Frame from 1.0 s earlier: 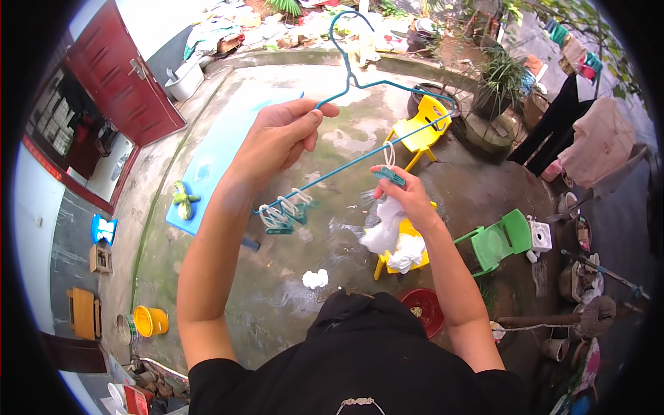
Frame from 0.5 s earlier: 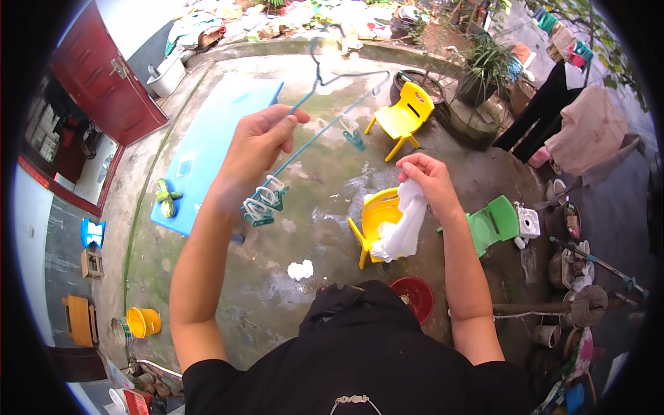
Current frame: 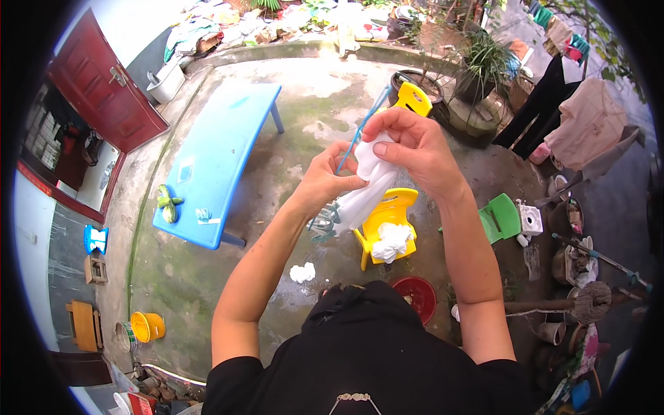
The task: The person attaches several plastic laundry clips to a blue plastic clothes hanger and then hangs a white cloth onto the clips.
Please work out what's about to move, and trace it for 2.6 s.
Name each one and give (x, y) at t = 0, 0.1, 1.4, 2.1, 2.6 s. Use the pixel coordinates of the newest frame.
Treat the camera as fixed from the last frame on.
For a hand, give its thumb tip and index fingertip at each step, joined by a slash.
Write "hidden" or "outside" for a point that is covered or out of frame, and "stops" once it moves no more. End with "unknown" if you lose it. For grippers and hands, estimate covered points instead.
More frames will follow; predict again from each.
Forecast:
blue plastic clothes hanger: (355, 140) (353, 140) (330, 112) (308, 129) (351, 153)
white cloth: (365, 187) (364, 186) (334, 221) (360, 204) (398, 109)
left hand: (361, 178)/(355, 153) (348, 167)/(345, 153) (292, 110)/(302, 98) (266, 125)/(276, 121) (308, 141)/(315, 136)
right hand: (383, 150)/(376, 130) (396, 148)/(393, 131) (342, 188)/(334, 177) (370, 184)/(361, 167) (410, 24)/(406, 7)

